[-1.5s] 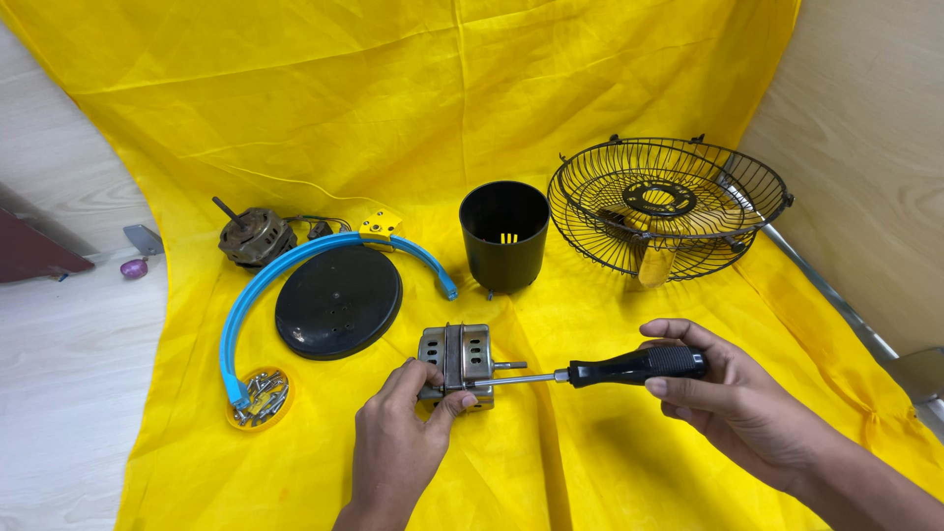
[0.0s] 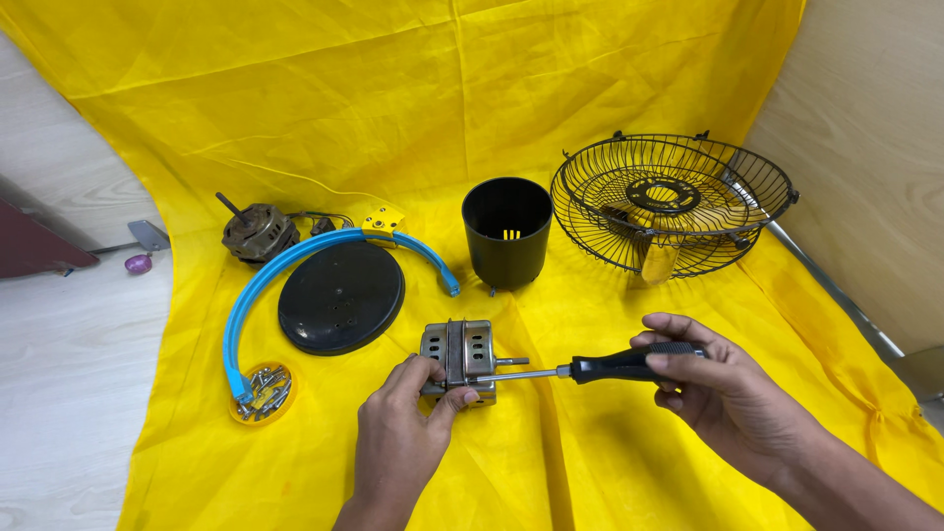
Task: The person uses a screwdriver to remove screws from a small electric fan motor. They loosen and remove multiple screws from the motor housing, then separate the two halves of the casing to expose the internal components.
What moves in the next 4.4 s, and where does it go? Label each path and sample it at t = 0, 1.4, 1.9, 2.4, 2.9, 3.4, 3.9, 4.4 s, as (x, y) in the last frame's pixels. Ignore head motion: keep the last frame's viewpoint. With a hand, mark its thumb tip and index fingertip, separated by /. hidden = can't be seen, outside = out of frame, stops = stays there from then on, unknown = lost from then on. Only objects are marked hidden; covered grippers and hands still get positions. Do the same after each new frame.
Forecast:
left hand: (474, 394)/(443, 380) (473, 394)/(441, 380) (475, 396)/(441, 383) (443, 379)/(431, 376) (441, 375)/(430, 382) (437, 370)/(428, 379) (440, 366)/(428, 375) (443, 382)/(437, 383)
right hand: (667, 352)/(651, 325) (662, 352)/(646, 344) (665, 369)/(652, 354) (658, 358)/(642, 338) (659, 362)/(650, 334) (669, 351)/(646, 355) (665, 356)/(649, 366) (663, 380)/(655, 343)

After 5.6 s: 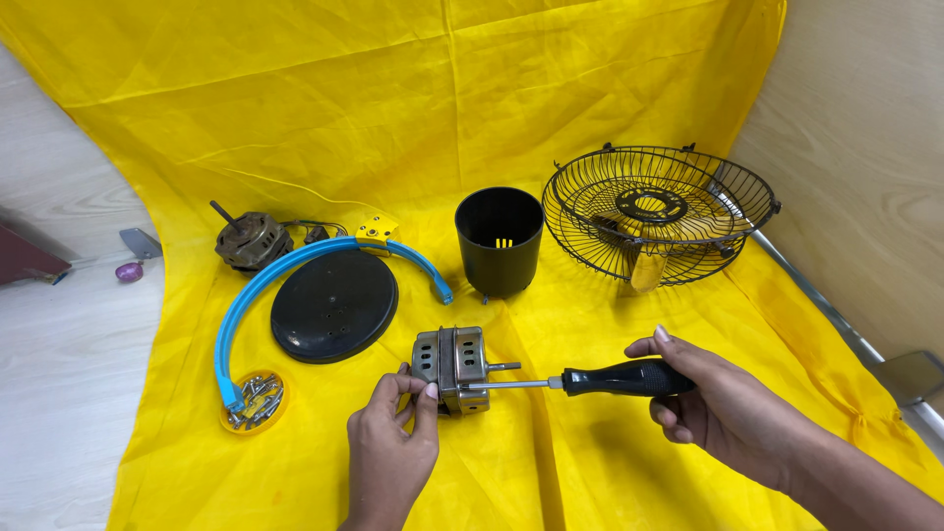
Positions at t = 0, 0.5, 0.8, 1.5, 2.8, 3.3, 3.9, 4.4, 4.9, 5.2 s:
right hand: (667, 338)/(636, 356) (654, 380)/(648, 333) (655, 352)/(638, 353) (664, 340)/(649, 338) (648, 364)/(648, 333) (641, 346)/(626, 360) (669, 324)/(629, 355) (646, 368)/(634, 340) (642, 362)/(632, 355) (646, 367)/(641, 335)

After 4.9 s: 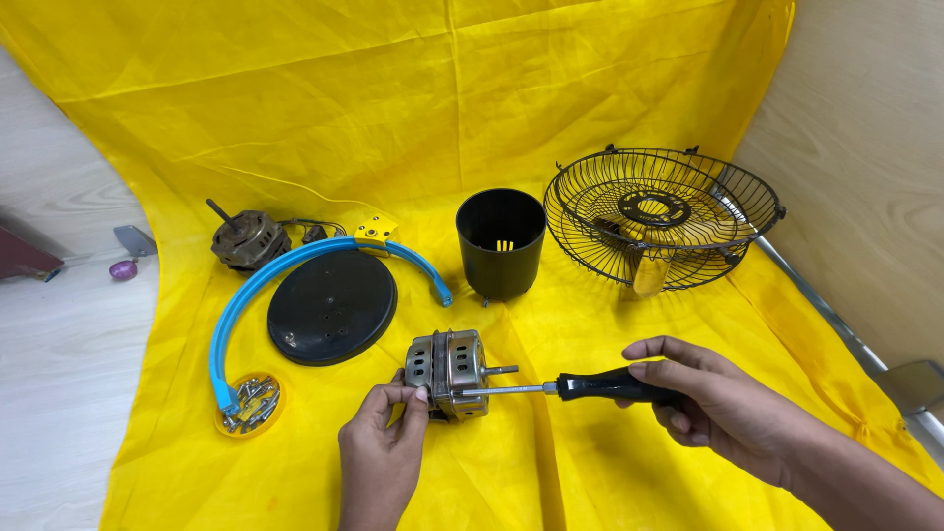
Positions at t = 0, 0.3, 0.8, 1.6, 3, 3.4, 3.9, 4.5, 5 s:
right hand: (643, 369)/(633, 360) (647, 373)/(642, 341) (641, 359)/(635, 342) (648, 368)/(637, 345) (653, 374)/(642, 342) (643, 354)/(628, 343) (645, 353)/(627, 344) (637, 376)/(629, 344) (639, 350)/(631, 344)

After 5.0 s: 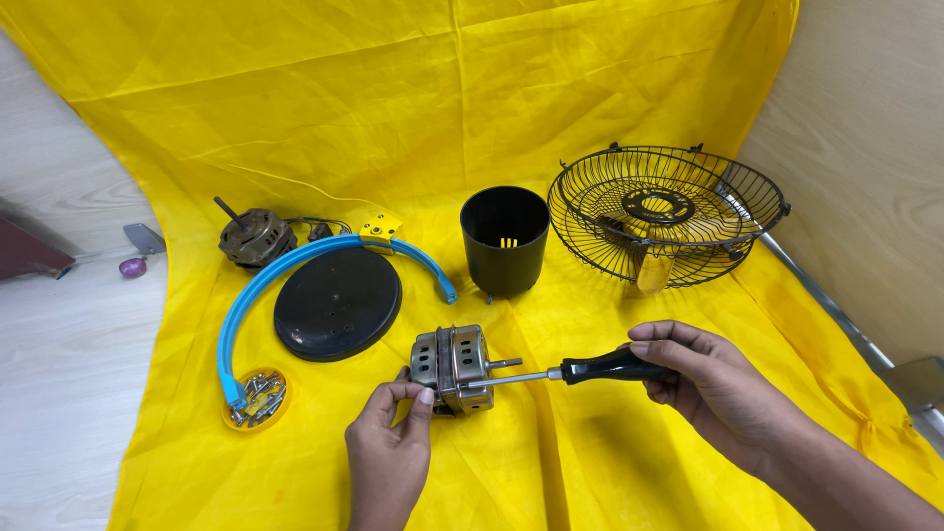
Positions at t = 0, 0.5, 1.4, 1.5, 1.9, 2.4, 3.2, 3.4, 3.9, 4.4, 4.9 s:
black-handled screwdriver: (594, 367) (595, 370) (630, 355) (633, 354) (636, 348) (642, 335) (593, 418) (582, 420) (556, 410) (542, 409) (522, 352)
small metal screw: (463, 385) (463, 385) (497, 352) (498, 352) (501, 344) (475, 350) (491, 351) (484, 356) (484, 360) (463, 361) (463, 362)
left hand: (428, 394)/(427, 400) (422, 390)/(421, 396) (430, 363)/(424, 364) (446, 354)/(445, 349) (481, 339)/(493, 340) (462, 327)/(475, 334) (444, 341)/(473, 340) (455, 351)/(484, 356) (425, 344)/(447, 356) (435, 360)/(459, 364) (443, 364)/(446, 366)
right hand: (642, 344)/(634, 339) (651, 365)/(642, 335) (700, 344)/(696, 336) (703, 344)/(699, 337) (706, 340)/(702, 332) (717, 302)/(714, 311) (493, 358)/(507, 361) (492, 365)/(511, 363) (490, 363)/(498, 348) (480, 356)/(486, 349) (472, 360)/(474, 349)

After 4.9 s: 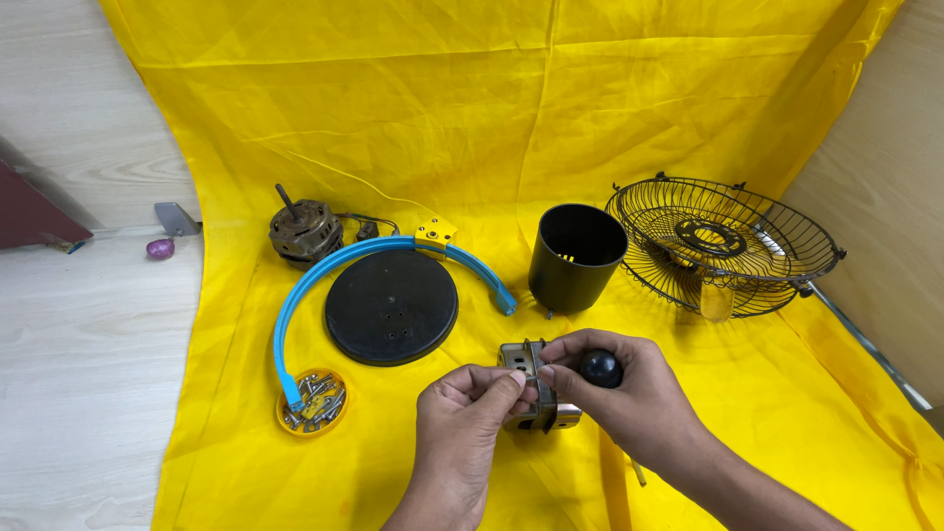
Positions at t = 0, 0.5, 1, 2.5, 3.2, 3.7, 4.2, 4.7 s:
black-handled screwdriver: (600, 372) (602, 357) (605, 357) (619, 369) (624, 375) stops
small metal screw: (534, 378) (533, 363) (536, 359) (548, 377) (548, 381) (549, 388) stops
left hand: (518, 378)/(519, 381) (516, 361)/(502, 353) (521, 358)/(511, 345) (535, 381)/(523, 359) (531, 386)/(524, 363) (538, 386)/(525, 365) (540, 393)/(518, 365) (540, 396)/(524, 376)
right hand: (549, 377)/(546, 365) (550, 361)/(556, 359) (554, 363)/(559, 359) (563, 378)/(572, 373) (567, 382)/(574, 379) (570, 388)/(577, 385) (569, 383)/(581, 378) (566, 389)/(577, 384)

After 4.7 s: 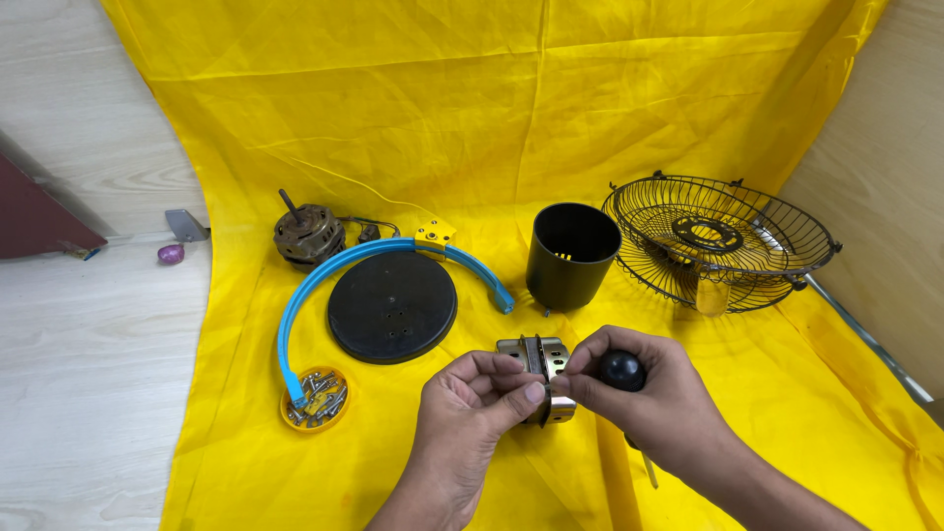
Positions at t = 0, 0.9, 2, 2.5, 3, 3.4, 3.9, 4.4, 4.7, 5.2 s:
left hand: (537, 390)/(521, 370) (543, 381)/(548, 376) (528, 369)/(537, 371) (544, 393)/(536, 365) (541, 393)/(537, 363) (540, 391)/(538, 366) (534, 378)/(540, 367) (533, 375)/(539, 369) (544, 398)/(537, 364) (544, 397)/(537, 367)

